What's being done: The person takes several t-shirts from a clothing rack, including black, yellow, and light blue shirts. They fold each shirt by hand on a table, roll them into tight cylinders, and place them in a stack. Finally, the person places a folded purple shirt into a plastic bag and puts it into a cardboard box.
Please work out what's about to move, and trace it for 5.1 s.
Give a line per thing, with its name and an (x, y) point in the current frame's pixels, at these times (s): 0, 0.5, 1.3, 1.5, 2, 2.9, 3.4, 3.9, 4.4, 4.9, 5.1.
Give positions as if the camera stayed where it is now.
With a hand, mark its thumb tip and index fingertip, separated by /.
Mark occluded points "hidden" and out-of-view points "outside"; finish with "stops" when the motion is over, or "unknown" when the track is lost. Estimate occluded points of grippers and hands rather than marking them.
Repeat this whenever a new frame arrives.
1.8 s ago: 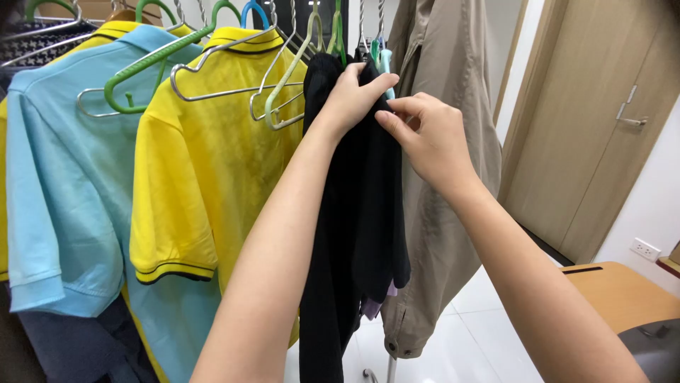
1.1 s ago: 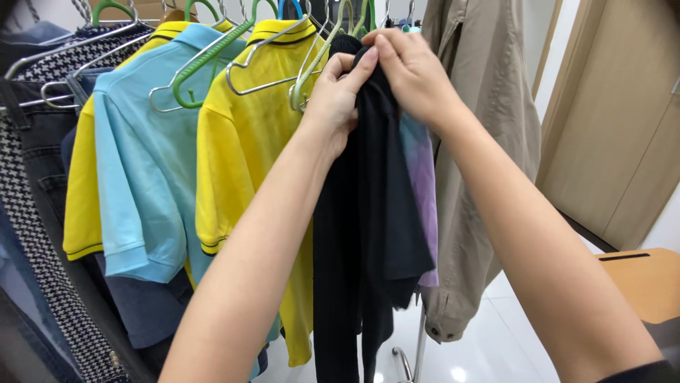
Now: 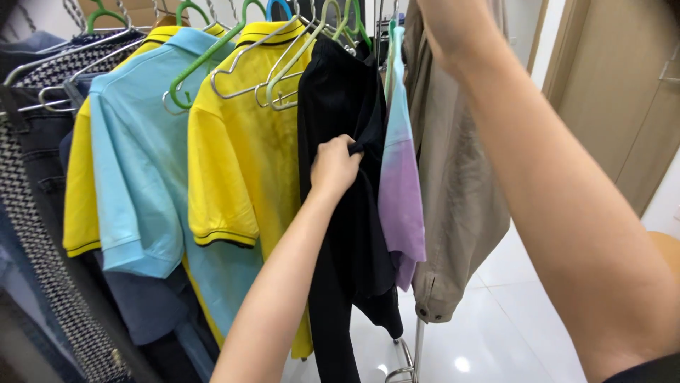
black graphic t-shirt: (372, 239) (370, 256) (366, 253) (395, 271) (475, 292) (458, 314) (540, 335) (507, 361) (468, 371) outside outside
left hand: (358, 154)/(356, 146) (358, 165)/(355, 160) (373, 90)/(378, 93) (407, 114)/(392, 123) (436, 189)/(426, 167) (472, 205)/(468, 174) (487, 363)/(480, 328) (410, 291)/(406, 288) (386, 277)/(374, 300) (378, 291)/(378, 287) (347, 293)/(348, 288)
right hand: (380, 12)/outside (370, 70)/(360, 58) (380, 85)/(392, 77) (416, 138)/(437, 118) (470, 194)/(469, 168) (508, 191)/(498, 190) (552, 188)/(536, 190) (573, 251)/(581, 257) (535, 262)/(539, 274) (392, 303)/(388, 313) (362, 308)/(358, 311)

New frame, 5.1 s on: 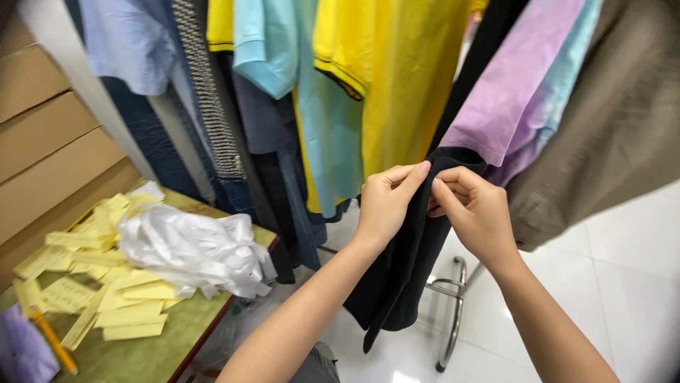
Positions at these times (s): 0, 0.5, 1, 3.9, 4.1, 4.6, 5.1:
black graphic t-shirt: (404, 261) (341, 248) (373, 235) outside outside outside outside
left hand: (425, 165)/(428, 162) (344, 166)/(355, 162) (346, 169)/(354, 170) unknown
right hand: (435, 184)/(430, 186) (355, 172)/(361, 162) (384, 153)/(383, 137) outside outside outside outside

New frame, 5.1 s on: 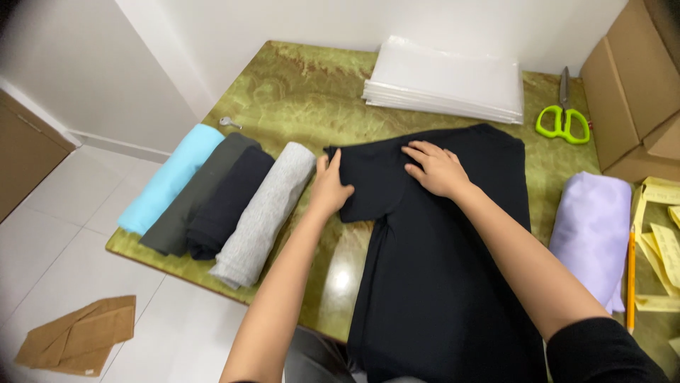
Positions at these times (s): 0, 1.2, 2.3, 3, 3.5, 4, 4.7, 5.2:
black graphic t-shirt: (441, 255) (459, 252) (448, 276) (443, 288) (434, 289) (436, 322) (432, 299) (433, 312)
left hand: (351, 188)/(337, 152) (428, 161)/(413, 138) (425, 178)/(421, 148) (427, 195)/(416, 189) (396, 201)/(393, 174) (391, 258)/(392, 238) (391, 222)/(388, 196) (395, 247)/(394, 240)
right hand: (406, 166)/(403, 150) (508, 154)/(523, 145) (492, 186)/(500, 158) (501, 219)/(515, 208) (485, 213)/(489, 190) (487, 277)/(493, 255) (473, 231)/(476, 208) (472, 251)/(473, 222)

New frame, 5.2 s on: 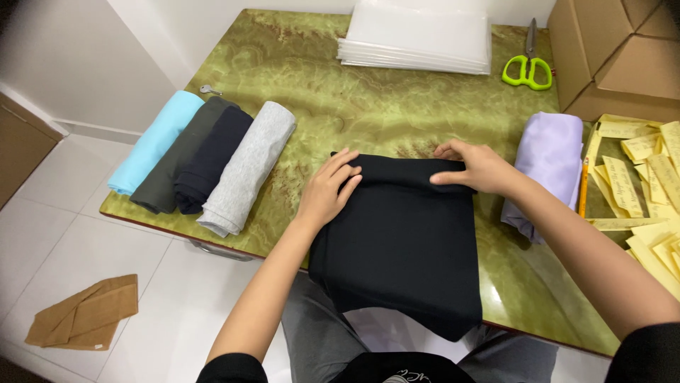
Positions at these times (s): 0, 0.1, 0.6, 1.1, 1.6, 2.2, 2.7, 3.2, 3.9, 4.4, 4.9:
black graphic t-shirt: (398, 236) (400, 243) (411, 229) (415, 237) (407, 214) (406, 219) (416, 228) (404, 219) (152, 117) (158, 129) (159, 134)
left hand: (360, 178)/(360, 172) (359, 183)/(354, 184) (350, 179)/(351, 162) (357, 197)/(359, 183) (372, 162)/(371, 150) (376, 191)/(367, 162) (367, 226)/(366, 207) (347, 257)/(324, 211) (104, 159)/(63, 156) (106, 163)/(103, 169) (173, 175)/(148, 162)
right hand: (432, 180)/(435, 155) (426, 189)/(431, 156) (442, 170)/(430, 149) (418, 192)/(419, 162) (415, 205)/(424, 184) (432, 221)/(432, 198) (447, 237)/(458, 193) (451, 231)/(462, 196) (191, 73)/(201, 53) (231, 84)/(230, 71) (278, 98)/(273, 85)

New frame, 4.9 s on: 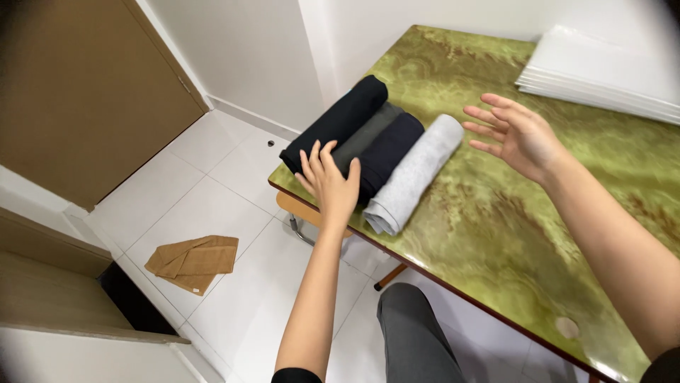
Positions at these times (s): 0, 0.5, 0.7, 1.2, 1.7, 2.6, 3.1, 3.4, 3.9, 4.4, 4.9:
left hand: (354, 162)/(336, 145) (385, 173)/(363, 154) (446, 161)/(422, 129) (601, 220)/(574, 166) outside unknown
right hand: (492, 112)/(482, 99) (558, 190)/(544, 181) (576, 227)/(562, 209) (633, 321)/(627, 281) outside unknown

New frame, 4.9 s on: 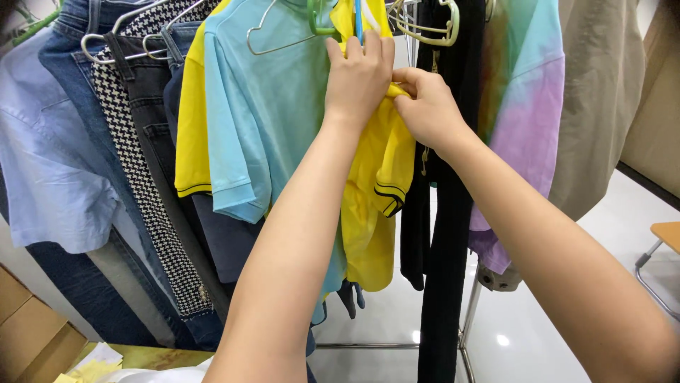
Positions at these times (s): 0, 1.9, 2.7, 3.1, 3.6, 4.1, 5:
yellow polo shirt with black trim: (377, 165) outside outside outside outside (395, 380) outside
right hand: (404, 102)/(377, 79) (397, 224)/(390, 216) (385, 361)/(390, 350) (383, 371)/(388, 358) (389, 339)/(389, 337) outside outside

